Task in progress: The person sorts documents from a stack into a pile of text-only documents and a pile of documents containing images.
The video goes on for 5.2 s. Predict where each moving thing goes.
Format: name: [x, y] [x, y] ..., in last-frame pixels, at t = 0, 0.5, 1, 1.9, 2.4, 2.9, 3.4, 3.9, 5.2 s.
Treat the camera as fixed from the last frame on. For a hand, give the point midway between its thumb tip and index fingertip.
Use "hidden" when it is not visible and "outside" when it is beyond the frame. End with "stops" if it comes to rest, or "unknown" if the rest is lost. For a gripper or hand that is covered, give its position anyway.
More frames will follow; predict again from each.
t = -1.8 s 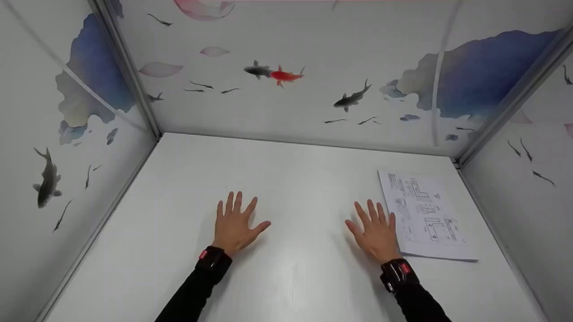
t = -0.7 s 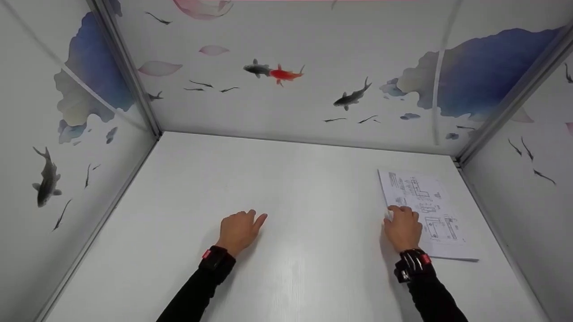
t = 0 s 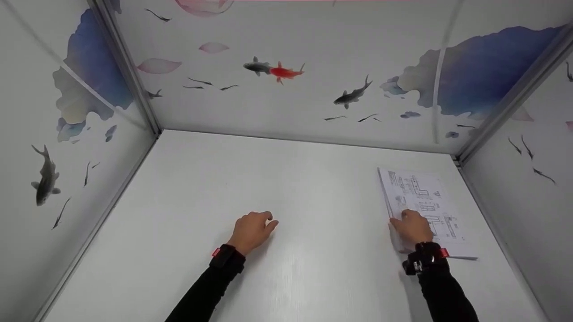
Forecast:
sheet with technical drawing: [425, 209] [426, 209] [430, 208] [375, 183] [341, 183] [316, 184] [303, 186] [294, 190] [261, 191]
left hand: [279, 223] [280, 225] [279, 227] [307, 210] [319, 192] [308, 191] [285, 187] [272, 182] [236, 198]
right hand: [399, 218] [400, 218] [414, 213] [378, 197] [343, 202] [318, 212] [334, 209] [331, 206] [296, 215]

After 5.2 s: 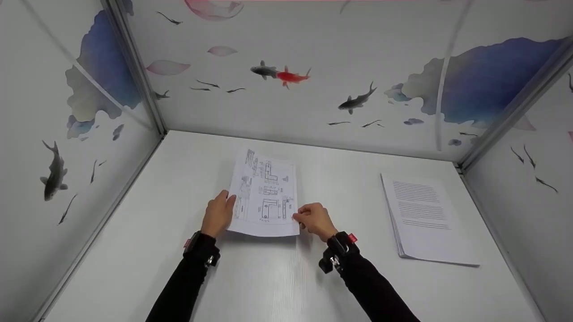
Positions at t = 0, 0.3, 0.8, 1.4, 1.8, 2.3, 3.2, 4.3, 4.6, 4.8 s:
sheet with technical drawing: [265, 192] [259, 194] [253, 196] stops
left hand: [239, 200] [234, 201] [229, 202] [226, 201] [227, 204] [242, 199] [284, 207] [296, 212] stops
right hand: [299, 218] [294, 218] [288, 216] [288, 219] [288, 221] [293, 224] [375, 203] [403, 211] stops

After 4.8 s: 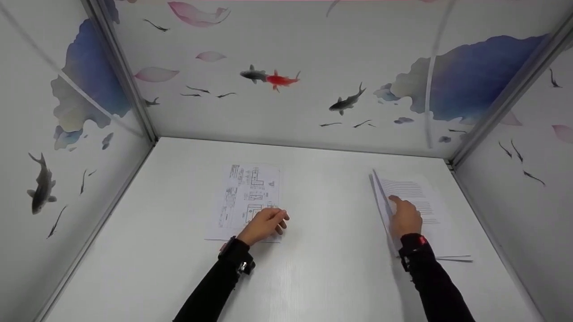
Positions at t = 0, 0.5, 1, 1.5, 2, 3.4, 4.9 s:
sheet with two text paragraphs: [422, 213] [415, 213] [422, 213] [415, 210] [385, 202] [314, 193] [329, 206]
left hand: [292, 217] [294, 219] [295, 221] [300, 224] [309, 224] [294, 187] [304, 214]
right hand: [396, 204] [385, 213] [395, 209] [391, 206] [363, 202] [342, 195] [364, 205]

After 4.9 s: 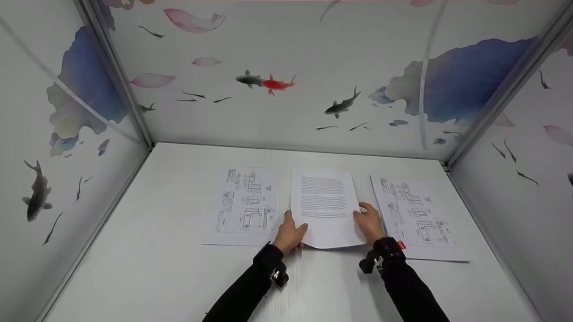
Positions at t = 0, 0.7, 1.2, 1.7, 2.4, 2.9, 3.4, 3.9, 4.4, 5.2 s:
sheet with technical drawing: [417, 216] [417, 216] [417, 216] [417, 216] [417, 216] [417, 216] [419, 216] [416, 215] [416, 216] [405, 206]
left hand: [302, 218] [303, 228] [302, 228] [301, 226] [309, 222] [319, 225] [323, 226] [322, 228] [326, 232] [333, 230]
right hand: [361, 208] [363, 215] [363, 216] [363, 216] [389, 212] [389, 221] [397, 218] [399, 216] [390, 219] [385, 206]

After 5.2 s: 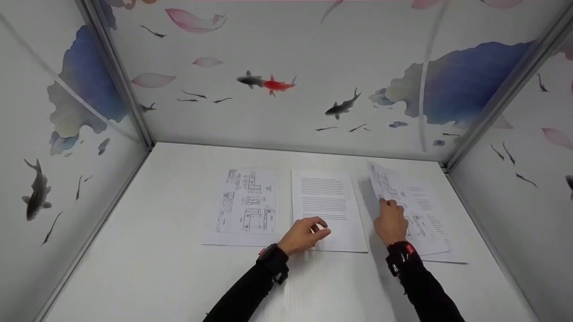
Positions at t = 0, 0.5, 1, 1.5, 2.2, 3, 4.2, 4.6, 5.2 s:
sheet with technical drawing: [406, 207] [348, 191] [319, 192] [307, 195] [302, 196] [272, 196] [244, 203] stops
left hand: [333, 230] [327, 205] [306, 190] [288, 185] [282, 196] [247, 203] [224, 207] [221, 206] [219, 211]
right hand: [385, 207] [345, 203] [310, 213] [333, 194] [329, 200] [300, 218] [282, 221] [283, 226] [282, 229]

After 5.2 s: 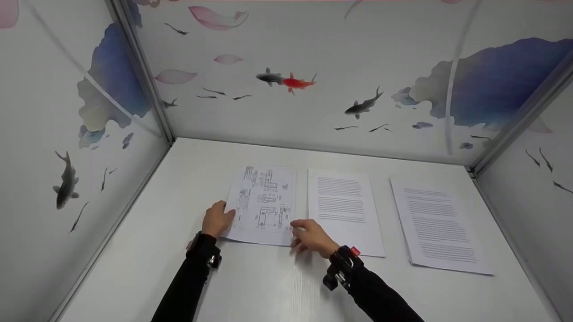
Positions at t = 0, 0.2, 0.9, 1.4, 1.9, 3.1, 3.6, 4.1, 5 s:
sheet full of text: [437, 224] [437, 224] [437, 224] [437, 224] [437, 224] [441, 224] [441, 227] [439, 227] [386, 197]
left hand: [235, 208] [234, 210] [234, 206] [258, 208] [284, 213] [316, 216] [316, 217] [317, 219] [337, 211]
right hand: [297, 228] [296, 228] [299, 221] [323, 217] [369, 209] [416, 220] [410, 219] [408, 219] [364, 207]

